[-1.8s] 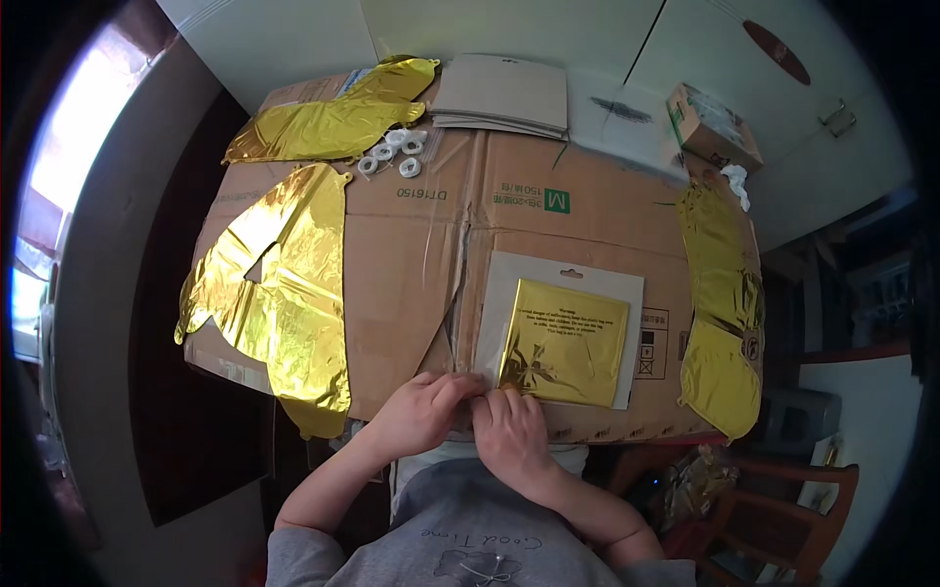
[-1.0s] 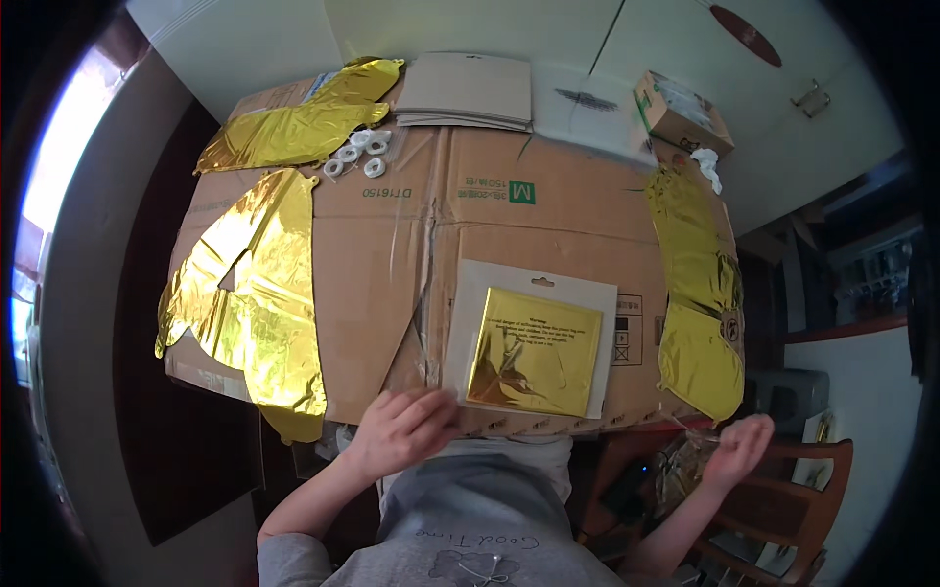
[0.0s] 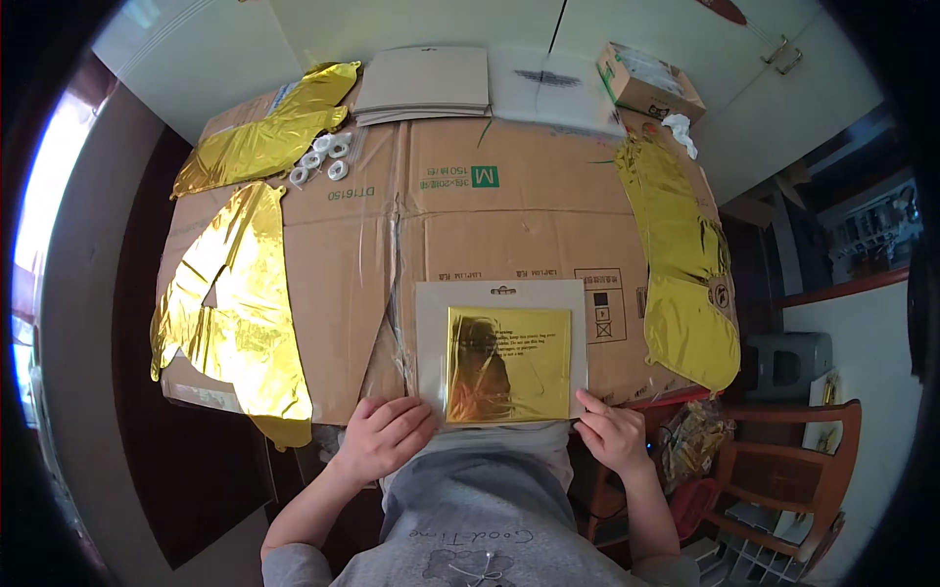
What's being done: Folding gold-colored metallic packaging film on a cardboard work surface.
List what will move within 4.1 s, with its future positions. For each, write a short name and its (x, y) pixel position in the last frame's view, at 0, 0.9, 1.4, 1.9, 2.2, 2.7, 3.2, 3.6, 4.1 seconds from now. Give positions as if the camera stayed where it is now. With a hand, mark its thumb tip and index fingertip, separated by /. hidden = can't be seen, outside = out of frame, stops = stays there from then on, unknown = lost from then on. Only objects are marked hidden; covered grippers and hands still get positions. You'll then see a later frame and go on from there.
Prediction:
gold foil balloon packet with card backing: (502, 357) (501, 350) (501, 349) (502, 347) (502, 342) (518, 342) (485, 337) (503, 278) (489, 282)
left hand: (423, 432)/(436, 418) (435, 414)/(428, 420) (415, 407)/(411, 395) (468, 446)/(462, 396) (423, 414)/(390, 357) (424, 361)/(419, 317) (426, 345)/(394, 291) (418, 302)/(371, 233) (473, 310)/(466, 257)
right hand: (574, 426)/(590, 420) (570, 405)/(580, 411) (587, 410)/(590, 398) (578, 422)/(563, 390) (597, 403)/(590, 370) (589, 371)/(579, 349) (557, 348)/(563, 308) (561, 302)/(565, 286) (515, 297)/(503, 271)

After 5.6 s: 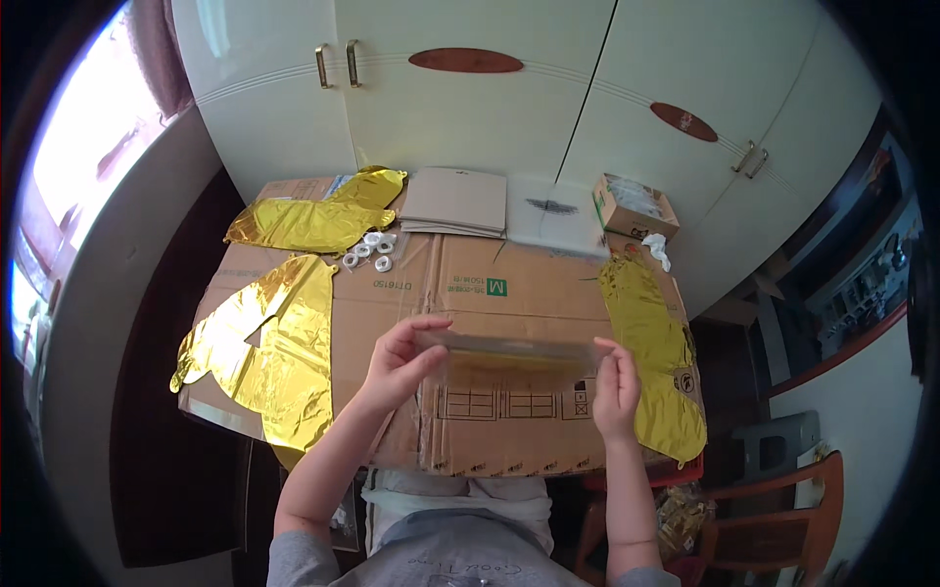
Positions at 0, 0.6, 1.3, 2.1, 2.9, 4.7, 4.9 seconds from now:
gold foil balloon packet with card backing: (517, 358) (508, 369) (602, 515) hidden hidden hidden hidden
left hand: (440, 353)/(443, 321) (462, 369)/(453, 360) (546, 539)/(571, 535) (511, 541)/(532, 535) (516, 540)/(529, 523) (293, 493)/(278, 488) (259, 474)/(241, 470)
right hand: (595, 357)/(593, 340) (553, 386)/(558, 364) (641, 556)/(651, 524) (654, 442)/(658, 439) (524, 518)/(523, 536) unknown

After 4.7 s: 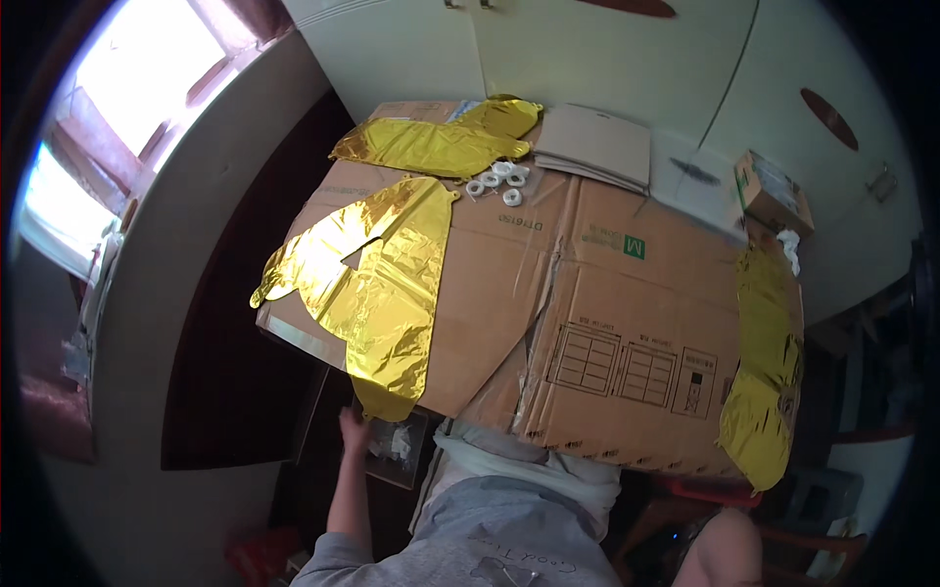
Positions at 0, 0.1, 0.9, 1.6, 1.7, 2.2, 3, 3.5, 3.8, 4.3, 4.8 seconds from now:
gold foil letter A balloon: (385, 274) (385, 274) (388, 268) (384, 262) (385, 264) (346, 210) (188, 273) (224, 244) (450, 286) (614, 300) (635, 315)
left hand: (370, 412)/(355, 404) (340, 388)/(322, 381) (366, 371)/(379, 348) (377, 329)/(375, 314) (360, 308)/(360, 296) (281, 243)/(279, 245) (119, 304)/(124, 304) (239, 270)/(223, 242) (542, 390)/(551, 368) (575, 424)/(583, 371) (571, 337)/(587, 284)

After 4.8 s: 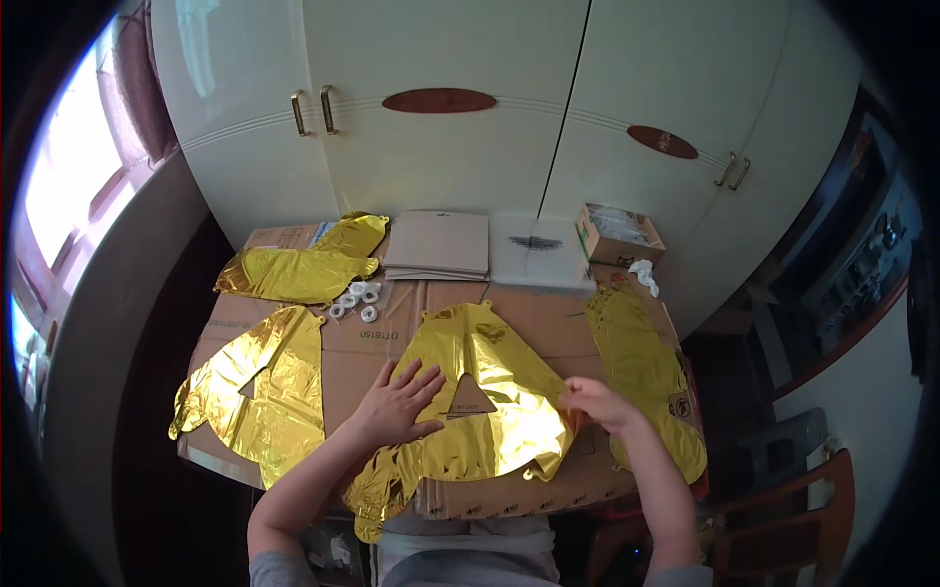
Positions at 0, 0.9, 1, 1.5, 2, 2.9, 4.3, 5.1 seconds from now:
gold foil letter A balloon: (492, 389) (502, 385) (504, 382) (499, 375) (501, 390) (534, 383) stops
gold foil letter L balloon: (646, 374) (646, 374) (646, 374) (646, 374) (646, 374) (655, 383) (655, 380) (694, 355)
left hand: (441, 424)/(442, 375) (431, 408)/(437, 357) (430, 410)/(436, 359) (429, 414)/(434, 366) (426, 406)/(435, 362) (541, 430)/(565, 396) (615, 457)/(629, 441) (639, 414)/(646, 366)
right hand: (559, 394)/(555, 401) (646, 300)/(654, 294) (648, 292)/(656, 287) (647, 284)/(653, 285) (636, 386)/(649, 358) (631, 466)/(634, 447) (647, 449)/(651, 449) (752, 355)/(754, 357)

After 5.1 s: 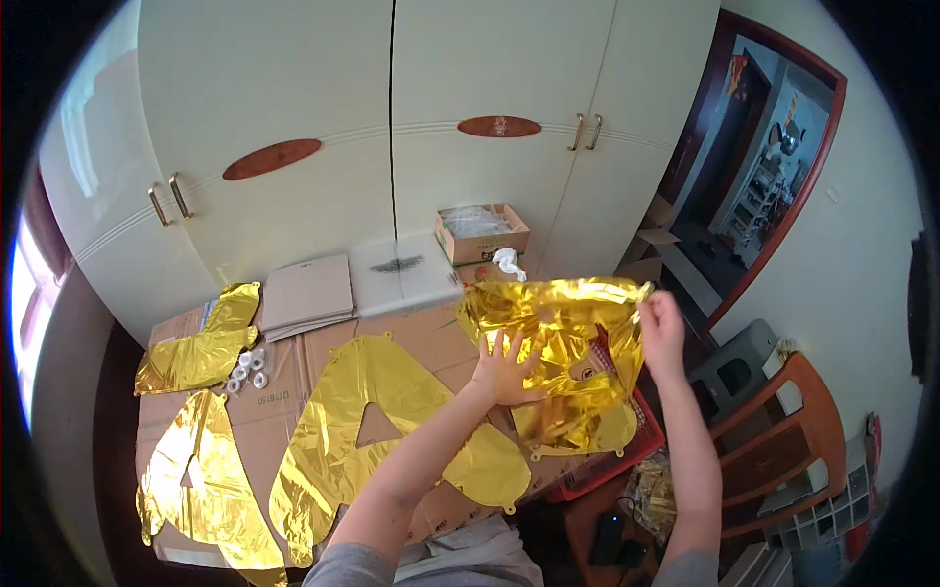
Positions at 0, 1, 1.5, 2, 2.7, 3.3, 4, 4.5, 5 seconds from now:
gold foil letter L balloon: (570, 326) (647, 268) (640, 286) (635, 302) (505, 413) (414, 434) (389, 449) (394, 450) (400, 459)
left hand: (546, 397)/(539, 348) (532, 403)/(547, 371) (527, 393)/(535, 381) (505, 335)/(511, 314) (462, 376)/(448, 363) (363, 393)/(360, 357) (324, 400)/(325, 382) (368, 417)/(361, 380) unknown
right hand: (639, 304)/(642, 305) (736, 271)/(737, 262) (732, 280)/(734, 274) (731, 292)/(732, 288) (439, 532)/(423, 526) (407, 557)/(387, 551) (475, 463)/(470, 439) (478, 482)/(475, 449) (473, 494)/(477, 452)

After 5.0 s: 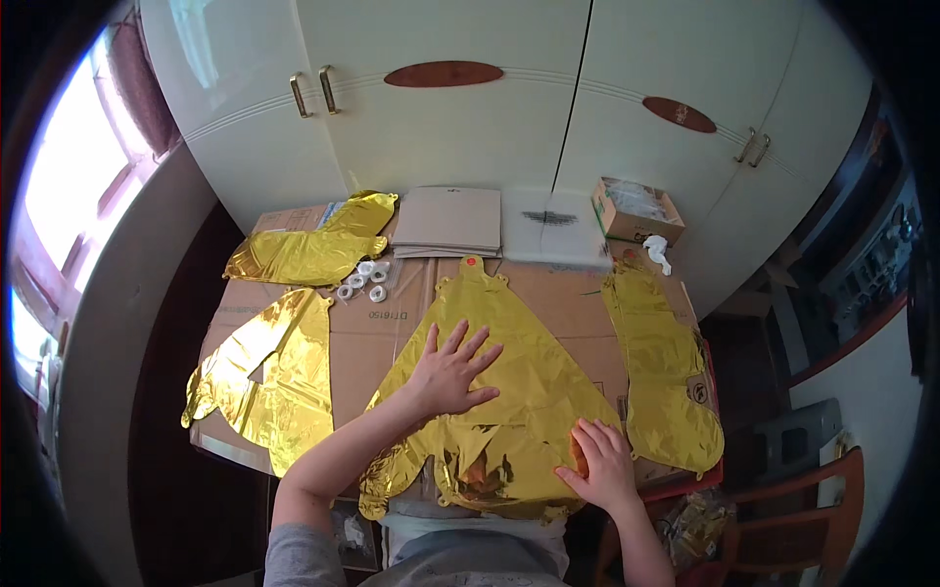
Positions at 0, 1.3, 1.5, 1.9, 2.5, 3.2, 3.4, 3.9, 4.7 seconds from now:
right hand: (558, 470)/(578, 430) (493, 525)/(474, 478) (522, 508)/(514, 487) (507, 507)/(501, 490) (524, 525)/(517, 493) (556, 438)/(572, 394) (532, 457)/(548, 407) (563, 422)/(578, 372) (557, 437)/(569, 387)

